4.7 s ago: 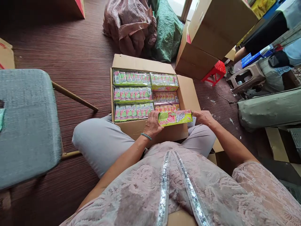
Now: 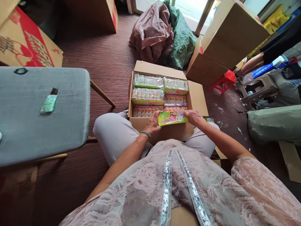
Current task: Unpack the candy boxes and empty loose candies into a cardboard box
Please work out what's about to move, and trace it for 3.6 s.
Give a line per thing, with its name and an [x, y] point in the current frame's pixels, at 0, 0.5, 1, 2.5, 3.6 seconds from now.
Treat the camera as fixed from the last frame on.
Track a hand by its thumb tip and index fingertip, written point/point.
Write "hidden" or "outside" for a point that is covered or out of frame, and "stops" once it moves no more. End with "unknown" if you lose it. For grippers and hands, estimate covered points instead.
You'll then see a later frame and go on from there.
green candy box: [173, 117] [174, 118] hidden [222, 125] hidden
green candy box: [148, 96] [148, 96] [148, 96] hidden [178, 116]
left hand: [161, 124]/[162, 112] [157, 124]/[159, 113] [158, 114]/[151, 103] unknown

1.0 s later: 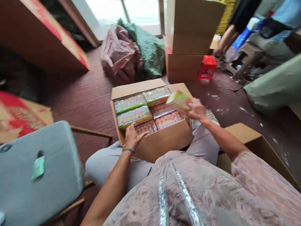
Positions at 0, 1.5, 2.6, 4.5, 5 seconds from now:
green candy box: [134, 117] hidden [165, 126] [205, 94] [201, 110]

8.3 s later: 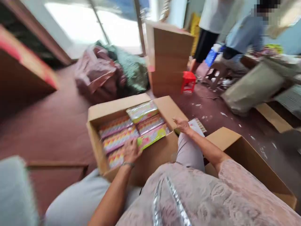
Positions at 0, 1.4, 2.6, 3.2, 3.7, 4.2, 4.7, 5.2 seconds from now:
green candy box: [153, 136] [151, 135] [197, 125] [191, 123] [188, 120] [190, 122] hidden hidden
green candy box: [142, 111] [142, 111] [144, 114] [149, 111] [148, 111] [146, 118] [150, 143] [150, 144]
left hand: [142, 149]/[138, 139] [140, 148]/[136, 138] [142, 120]/[133, 116] [158, 121]/[150, 115] [160, 115]/[152, 110] [146, 125]/[136, 118] [145, 154]/[135, 145] [144, 155]/[136, 148]
right hand: [174, 123]/[172, 122] [160, 132]/[157, 124] [191, 125]/[195, 128] [194, 118]/[196, 118] [191, 116]/[191, 116] [190, 116]/[192, 114] [150, 145]/[149, 146] [141, 152]/[143, 153]

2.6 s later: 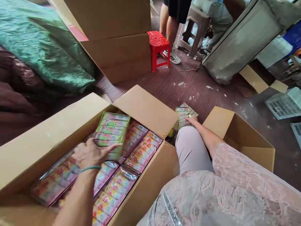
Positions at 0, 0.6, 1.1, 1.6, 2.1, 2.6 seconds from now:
green candy box: [189, 114] [184, 119] [183, 120] [185, 122] hidden hidden
green candy box: [112, 133] [119, 128] [116, 126] [118, 143] [144, 182] [145, 183]
left hand: [113, 142]/[94, 141] [140, 136]/[124, 132] [139, 124]/[123, 121] [124, 154]/[100, 151] [143, 200]/[119, 201] [141, 201]/[124, 200]
right hand: [183, 118]/[188, 119] [187, 113]/[189, 110] [186, 116]/[185, 113] [185, 116]/[186, 111] [145, 193]/[143, 190] [134, 217]/[138, 206]

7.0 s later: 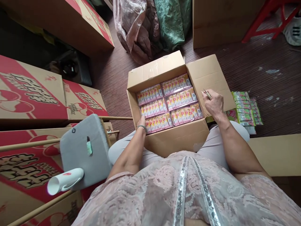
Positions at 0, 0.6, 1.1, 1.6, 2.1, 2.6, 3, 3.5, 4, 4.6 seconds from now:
pink and yellow candy box: [158, 124] [158, 124] [158, 124] [158, 124] [158, 125] [157, 125] [171, 107] [181, 110] [179, 111] [179, 113]
small metal blade: [207, 94] [188, 103] [151, 117] [150, 117] [160, 112] [182, 109] [195, 103] hidden hidden hidden
right hand: [202, 93]/[202, 96] [185, 104]/[187, 108] [152, 118]/[155, 119] [155, 116]/[155, 117] [158, 113]/[158, 116] [176, 108]/[180, 107] [192, 104]/[190, 105] [167, 118]/[168, 118] [182, 110]/[184, 110] [187, 110]/[188, 109]

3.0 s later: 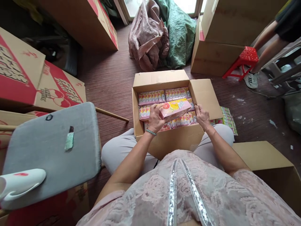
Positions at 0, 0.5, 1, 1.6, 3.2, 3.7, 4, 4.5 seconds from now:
pink and yellow candy box: [175, 109] [182, 114] [179, 115] [179, 117] [239, 98] [220, 102] [220, 110] [220, 110]
pink and yellow candy box: [184, 120] [184, 120] [184, 120] [184, 120] [184, 120] [184, 120] [184, 124] [183, 134]
left hand: [166, 117]/[162, 106] [168, 122]/[167, 112] [166, 123]/[166, 113] [165, 123]/[166, 113] [173, 113]/[172, 117] unknown
right hand: [196, 107]/[193, 109] [171, 118]/[170, 119] [185, 113]/[185, 113] [190, 113]/[189, 113] [241, 102]/[251, 101] [220, 106]/[223, 103] [224, 99]/[225, 100] [193, 123]/[191, 124]

